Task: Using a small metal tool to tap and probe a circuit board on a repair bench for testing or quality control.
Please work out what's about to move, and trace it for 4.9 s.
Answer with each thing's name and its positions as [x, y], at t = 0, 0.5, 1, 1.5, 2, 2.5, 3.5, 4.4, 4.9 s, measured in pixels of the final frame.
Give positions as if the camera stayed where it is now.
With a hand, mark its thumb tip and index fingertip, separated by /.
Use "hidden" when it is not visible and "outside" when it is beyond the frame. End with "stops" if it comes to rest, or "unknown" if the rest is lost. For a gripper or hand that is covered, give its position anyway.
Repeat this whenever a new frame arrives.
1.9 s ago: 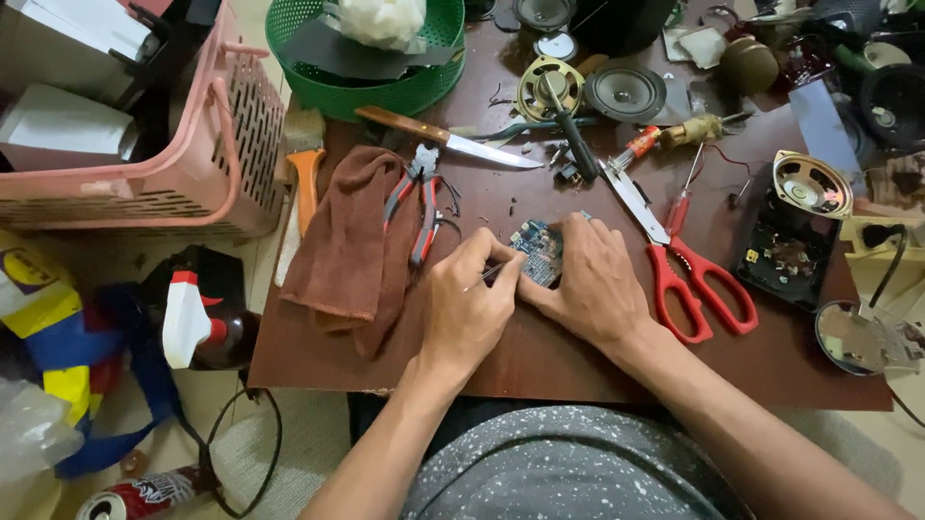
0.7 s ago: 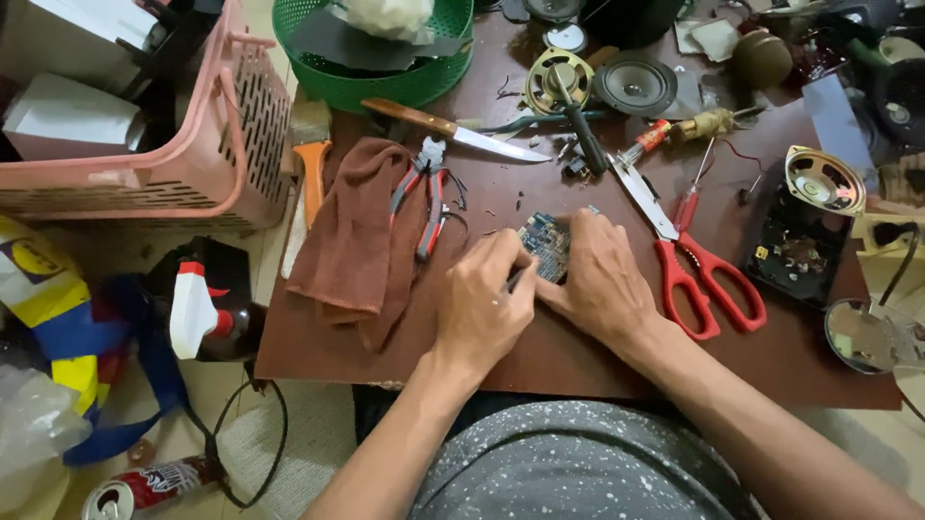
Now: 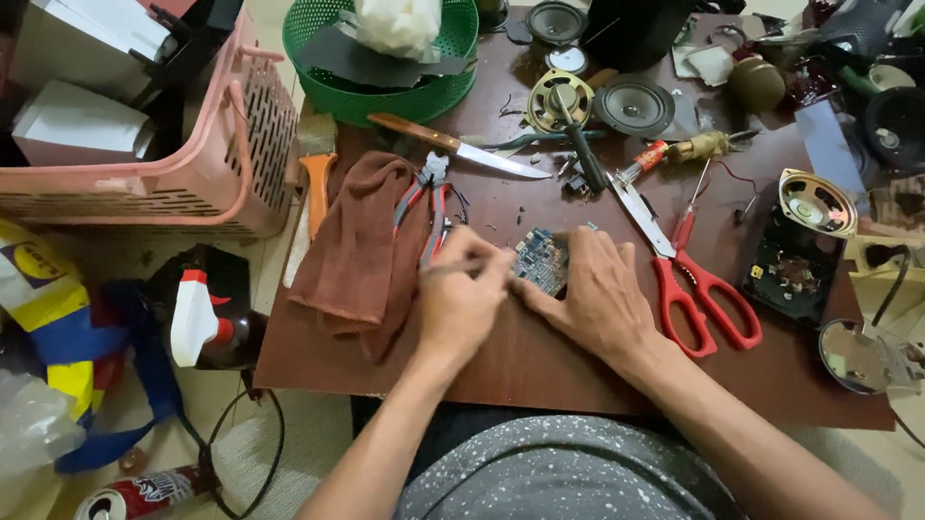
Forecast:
flat metal tweezers: [465, 266] [474, 257] [471, 256] [477, 253] [480, 253] [480, 250] [485, 258] [468, 250] [467, 247]

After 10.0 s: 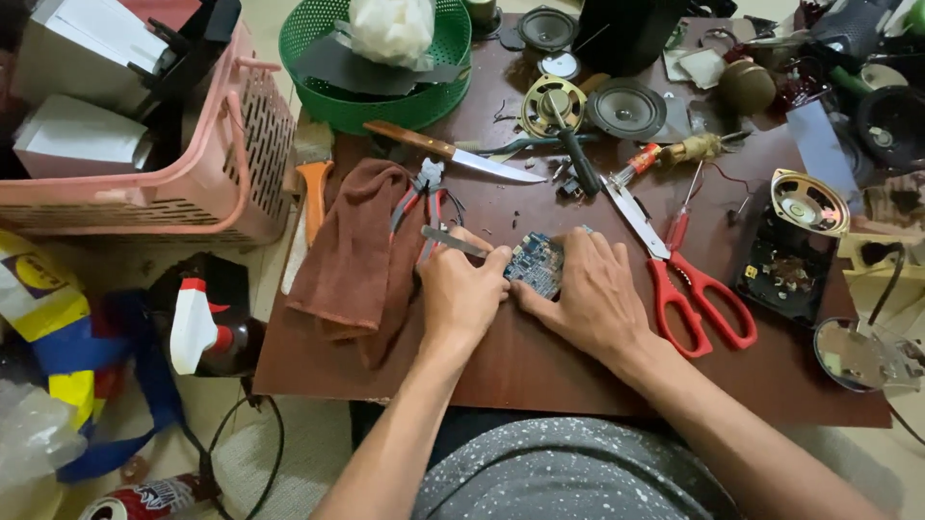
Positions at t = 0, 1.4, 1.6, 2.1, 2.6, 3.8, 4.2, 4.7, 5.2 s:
left hand: [503, 252]/[493, 257] [496, 247]/[488, 252] [508, 250]/[499, 255] [497, 247]/[488, 254] [499, 246]/[491, 252] [497, 240]/[501, 252] [513, 254]/[513, 252] [500, 261]/[497, 257] [497, 256]/[497, 251]
right hand: [512, 286]/[555, 248] [516, 285]/[558, 249] [514, 286]/[557, 248] [514, 284]/[557, 249] [513, 282]/[560, 249] [521, 278]/[538, 223] [536, 264]/[541, 260] [527, 288]/[542, 227] [519, 285]/[546, 232]

